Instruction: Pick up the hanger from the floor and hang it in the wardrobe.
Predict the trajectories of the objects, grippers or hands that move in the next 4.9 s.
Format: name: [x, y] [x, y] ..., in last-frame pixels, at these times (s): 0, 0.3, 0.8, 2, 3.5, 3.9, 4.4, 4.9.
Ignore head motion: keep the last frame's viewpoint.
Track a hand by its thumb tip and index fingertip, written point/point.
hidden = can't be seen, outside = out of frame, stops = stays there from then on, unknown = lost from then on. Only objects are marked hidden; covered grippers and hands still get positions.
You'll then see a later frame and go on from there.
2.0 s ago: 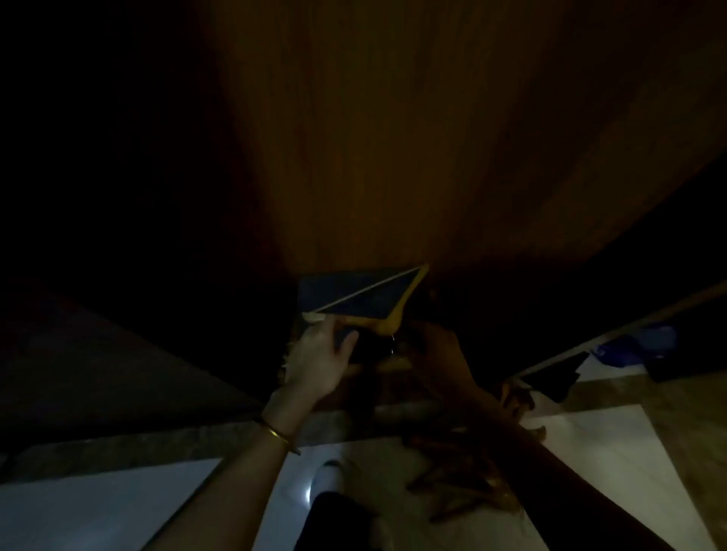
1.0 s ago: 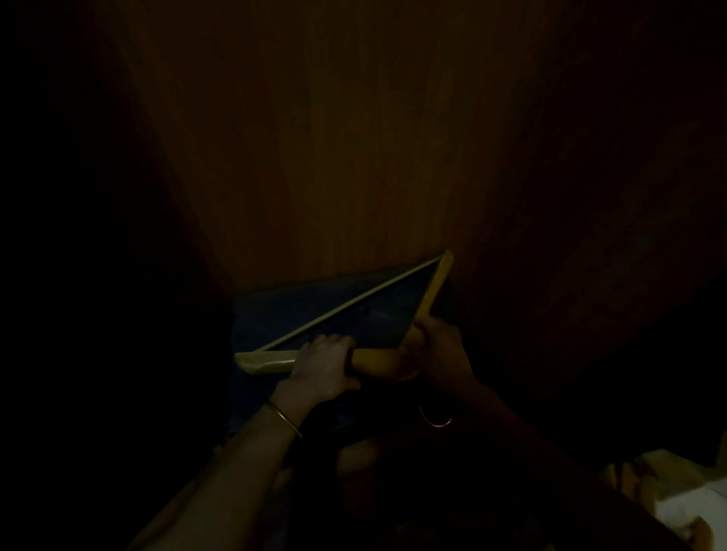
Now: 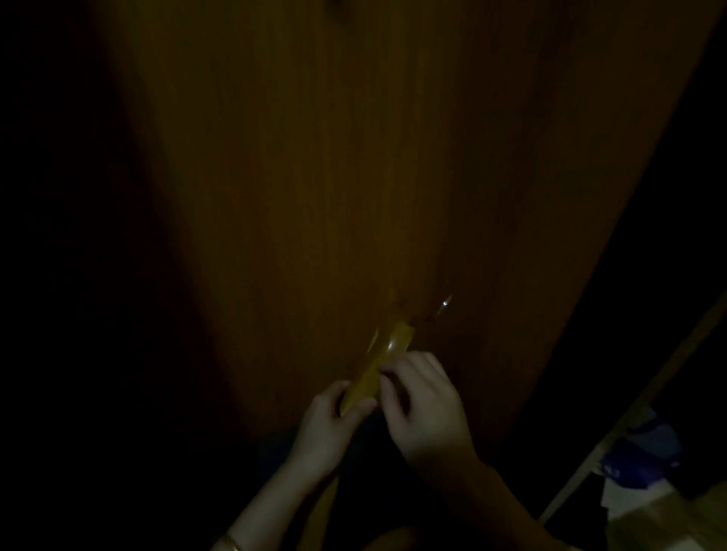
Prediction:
wooden hanger: [393, 343] [427, 183] hidden outside outside stops
left hand: [376, 397]/[373, 392] [427, 301]/[425, 279] outside unknown
right hand: [377, 377]/[373, 378] [377, 246]/[406, 232] outside outside outside [479, 167]/[480, 150] [610, 469]/[613, 452] outside

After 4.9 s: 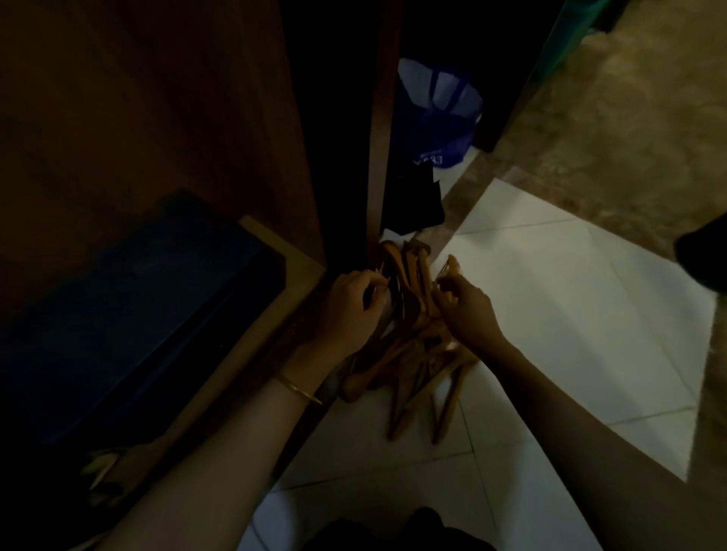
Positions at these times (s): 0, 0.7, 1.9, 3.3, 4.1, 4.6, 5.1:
left hand: [383, 289]/[384, 280] [382, 366]/[377, 356] unknown
right hand: [436, 285]/[434, 285] [399, 339]/[399, 340] unknown

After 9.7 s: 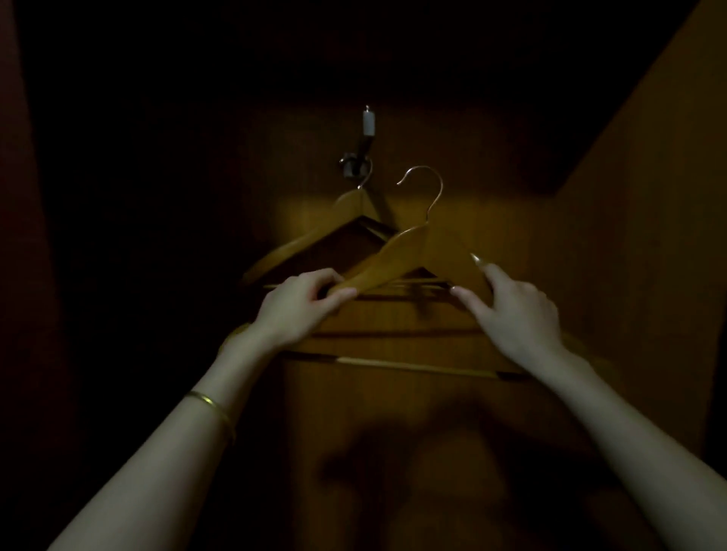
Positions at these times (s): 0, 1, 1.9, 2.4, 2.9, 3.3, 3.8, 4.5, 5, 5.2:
wooden hanger: [425, 249] [370, 191] [369, 198] [369, 200] [367, 195] [370, 199] [367, 202] [362, 204] stops
left hand: [355, 288]/[351, 294] [321, 226]/[314, 228] [317, 232]/[310, 231] [315, 234]/[297, 247] [310, 229]/[292, 240] [314, 237]/[296, 242] [313, 240]/[302, 233] [426, 310]/[419, 285] outside outside
right hand: [453, 286]/[472, 261] [393, 210]/[402, 207] [388, 221]/[402, 225] [406, 226]/[408, 233] [412, 227]/[412, 222] [412, 238]/[412, 232] [416, 250]/[421, 240] [451, 299]/[463, 267] outside outside

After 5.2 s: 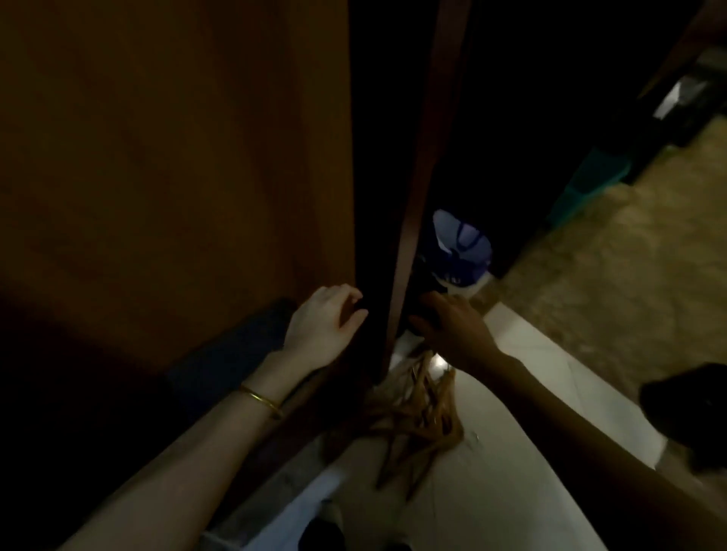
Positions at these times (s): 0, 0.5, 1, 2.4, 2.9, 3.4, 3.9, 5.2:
notched wooden hanger: hidden [429, 426] [431, 432] [540, 379] [384, 233] outside outside hidden
pale wooden hanger: hidden [414, 407] [414, 407] [369, 357] outside hidden hidden hidden
left hand: [365, 307]/[362, 293] [384, 419]/[382, 414] [390, 419]/[389, 407] [337, 415]/[333, 429] outside outside unknown
right hand: [408, 316]/[418, 302] [433, 435]/[435, 436] [413, 434]/[413, 435] [537, 424]/[559, 417] [403, 290]/[431, 282] [69, 82]/[84, 48] outside unknown

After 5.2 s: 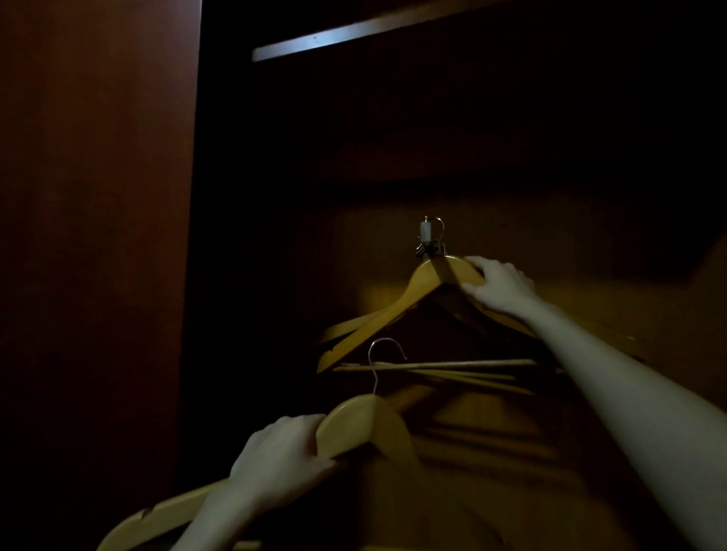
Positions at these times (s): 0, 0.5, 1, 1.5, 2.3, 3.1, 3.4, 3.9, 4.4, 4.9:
notched wooden hanger: [443, 273] [438, 286] [437, 288] [434, 290] [429, 292] [429, 292] [429, 292] [429, 292] hidden hidden
pale wooden hanger: [373, 421] [402, 389] [411, 376] [393, 351] [423, 386] [432, 477] [439, 409] [463, 285] [443, 275] [433, 292]
left hand: [348, 444]/[347, 403] [375, 408]/[369, 365] [382, 398]/[374, 354] [387, 384]/[371, 347] [413, 433]/[414, 397] [411, 488]/[406, 449] [411, 432]/[405, 417] [405, 323]/[405, 298] [394, 310]/[396, 291] [388, 330]/[390, 310]
right hand: [459, 283]/[463, 254] [456, 298]/[450, 279] [459, 306]/[454, 274] [457, 314]/[463, 269] [459, 410]/[445, 375] [445, 485]/[436, 489] [465, 412]/[452, 417] [487, 281]/[481, 283] [462, 269]/[461, 267] [456, 293]/[457, 274]

